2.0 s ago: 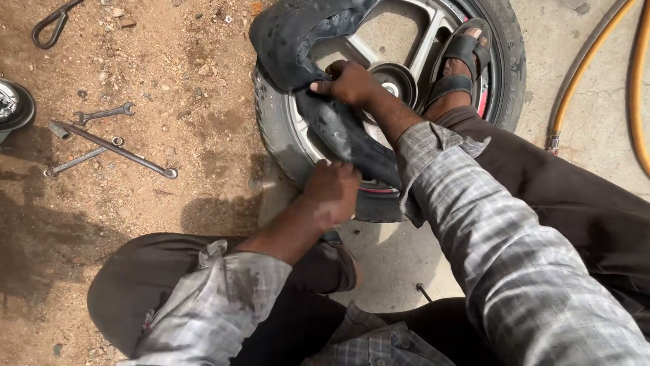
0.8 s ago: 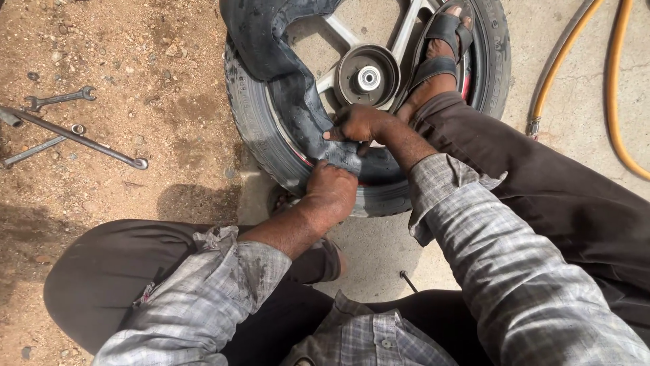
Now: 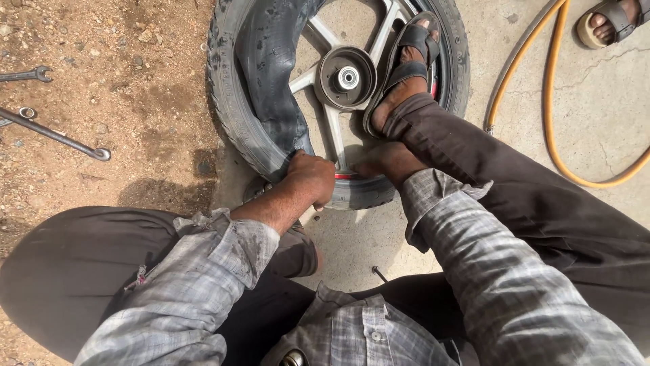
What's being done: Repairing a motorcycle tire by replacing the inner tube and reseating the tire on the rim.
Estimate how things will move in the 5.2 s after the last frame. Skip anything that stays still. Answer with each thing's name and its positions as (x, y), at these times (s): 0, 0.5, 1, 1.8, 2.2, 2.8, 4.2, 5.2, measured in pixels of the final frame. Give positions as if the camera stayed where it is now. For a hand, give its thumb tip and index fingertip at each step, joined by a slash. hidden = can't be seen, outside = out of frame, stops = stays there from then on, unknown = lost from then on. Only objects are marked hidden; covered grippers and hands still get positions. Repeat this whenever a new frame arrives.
black rubber inner tube: (267, 76) (266, 73) (273, 72) (253, 113) (283, 153) (264, 124) (262, 119) (249, 80)
motorcycle wheel with tire: (347, 77) (343, 82) (350, 88) (330, 97) (342, 108) (344, 102) (339, 92) (336, 86)
left hand: (319, 208)/(320, 184) (306, 177)/(307, 168) (301, 188)/(302, 177) (340, 188)/(346, 167) (276, 117)/(242, 126) (268, 152)/(256, 161) (303, 194)/(303, 190) (302, 200)/(300, 198)
right hand: (351, 163)/(371, 160) (370, 170)/(384, 152) (366, 179)/(369, 172) (354, 200)/(359, 190) (327, 182)/(327, 147) (287, 159)/(301, 149) (288, 146)/(298, 138) (241, 92)/(243, 101)

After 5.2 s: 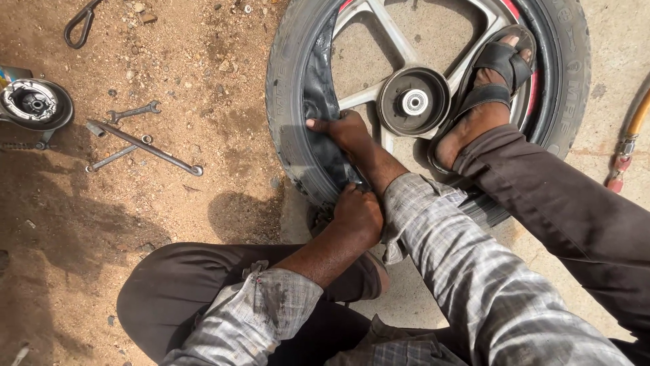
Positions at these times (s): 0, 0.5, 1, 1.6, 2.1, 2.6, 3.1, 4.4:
black rubber inner tube: (320, 107) (314, 126) (316, 97) hidden hidden hidden hidden hidden
motorcycle wheel with tire: (414, 102) (413, 111) (400, 147) (410, 123) (409, 121) (408, 120) (416, 117) (427, 104)
left hand: (370, 224)/(368, 220) (370, 217)/(365, 209) (321, 148)/(316, 140) (338, 36)/outside (334, 32)/outside (329, 61)/(284, 5) (302, 60)/(278, 19) (306, 73)/(274, 37)
right hand: (310, 124)/(314, 127) (311, 146)/(319, 151) (388, 113)/(390, 87) (374, 65)/(398, 14) (353, 35)/(382, 7) (371, 31)/(377, 8) (333, 65)/(342, 34) (345, 26)/outside

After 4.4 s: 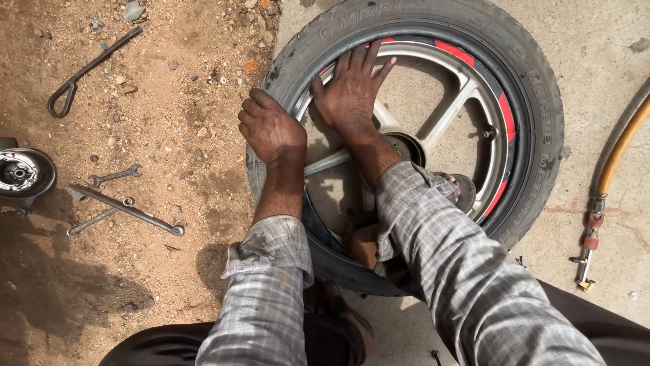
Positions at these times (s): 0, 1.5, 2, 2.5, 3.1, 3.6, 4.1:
motorcycle wheel with tire: (401, 150) (406, 157) (402, 156) (408, 151) (391, 144) (394, 163) (401, 157)
left hand: (281, 123)/(246, 93) (308, 173)/(247, 163) (301, 186)/(251, 168) (320, 171)/(274, 156) (368, 235)/(370, 208) (353, 275)/(367, 237) (363, 285)/(369, 255)
right hand: (315, 80)/(356, 50) (294, 145)/(306, 100) (297, 152)/(300, 133) (368, 277)/(374, 233) (413, 272)/(425, 229) (426, 292)/(431, 227) (438, 290)/(433, 245)

